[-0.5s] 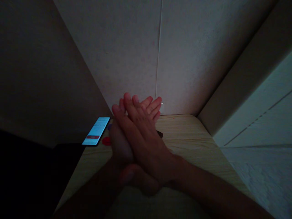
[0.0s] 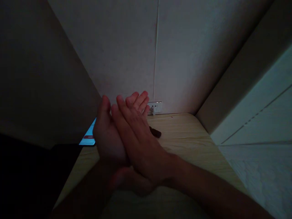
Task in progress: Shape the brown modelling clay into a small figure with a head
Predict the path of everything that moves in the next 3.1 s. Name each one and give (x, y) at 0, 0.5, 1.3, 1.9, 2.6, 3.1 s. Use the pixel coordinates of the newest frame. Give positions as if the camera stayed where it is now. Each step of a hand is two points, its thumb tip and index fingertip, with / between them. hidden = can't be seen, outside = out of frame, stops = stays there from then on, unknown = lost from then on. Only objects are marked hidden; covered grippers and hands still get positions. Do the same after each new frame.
small piece of brown modelling clay: hidden (167, 121) (156, 105) (149, 104) (151, 104) (146, 103)
left hand: (111, 88)/(142, 85) (163, 112)/(181, 104) (159, 101)/(157, 102) (152, 98)/(159, 100) (154, 98)/(153, 101) (147, 102)/(146, 91)
right hand: (102, 168)/(112, 108) (165, 99)/(155, 70) (161, 102)/(154, 90) (152, 108)/(145, 98) (151, 105)/(156, 102) (146, 106)/(145, 100)

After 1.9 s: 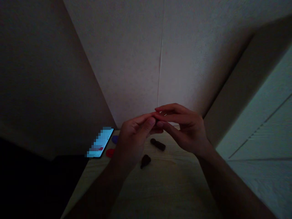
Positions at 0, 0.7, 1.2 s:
left hand: (159, 117)/(164, 117) (160, 117)/(159, 119) (154, 119)/(153, 110)
right hand: (158, 125)/(153, 117) (158, 123)/(161, 119) (153, 122)/(152, 117)

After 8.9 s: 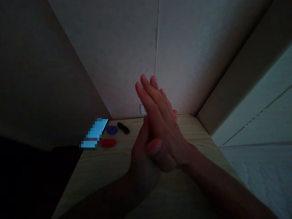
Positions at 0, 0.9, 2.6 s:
right hand: (135, 137)/(133, 84) (175, 87)/(168, 83) (102, 204)/(101, 120)

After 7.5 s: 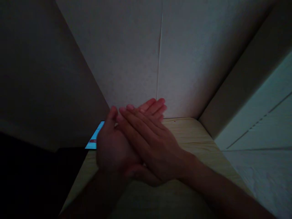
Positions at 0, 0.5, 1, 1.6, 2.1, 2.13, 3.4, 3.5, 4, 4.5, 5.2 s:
small piece of brown modelling clay: hidden hidden hidden (162, 116) (158, 109) (158, 110) (152, 147) (153, 146) (152, 147) (152, 146) (155, 144)
left hand: (120, 104)/(134, 96) (144, 116)/(155, 98) (163, 121)/(169, 108) (170, 117)/(164, 106) (156, 105)/(162, 109) (155, 105)/(162, 108) (154, 148)/(153, 142) (153, 149)/(152, 142) (152, 150)/(152, 144) (152, 150)/(152, 144) (149, 154)/(154, 144)
right hand: (115, 193)/(115, 121) (135, 169)/(127, 110) (146, 156)/(131, 102) (179, 92)/(170, 87) (159, 115)/(154, 106) (159, 114)/(155, 105) (153, 151)/(152, 143) (153, 151)/(152, 143) (152, 150)/(152, 145) (153, 150)/(153, 145) (157, 144)/(156, 141)

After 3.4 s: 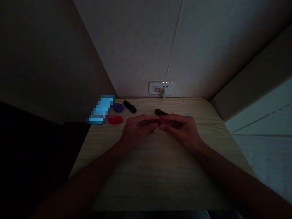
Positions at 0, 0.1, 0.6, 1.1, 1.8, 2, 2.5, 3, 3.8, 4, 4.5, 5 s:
small piece of brown modelling clay: (159, 123) (159, 123) (159, 124) (159, 123) (163, 120) (164, 120) (162, 121) (163, 120) (165, 119) (163, 119) (161, 122) (166, 118)
left hand: (160, 125)/(159, 119) (160, 125)/(159, 119) (158, 126)/(158, 121) (158, 127)/(159, 120) (155, 130)/(162, 120) (154, 131)/(163, 121) (154, 130)/(162, 120) (157, 136)/(164, 117) (158, 140)/(165, 118) (158, 141)/(163, 118) (157, 137)/(163, 119) (158, 141)/(166, 119)
right hand: (159, 128)/(159, 119) (159, 127)/(159, 119) (159, 126)/(158, 121) (159, 126)/(160, 121) (165, 120)/(164, 117) (165, 120)/(164, 117) (160, 126)/(164, 119) (162, 123)/(166, 117) (163, 122)/(167, 117) (162, 123)/(167, 117) (160, 125)/(164, 119) (162, 121)/(167, 117)

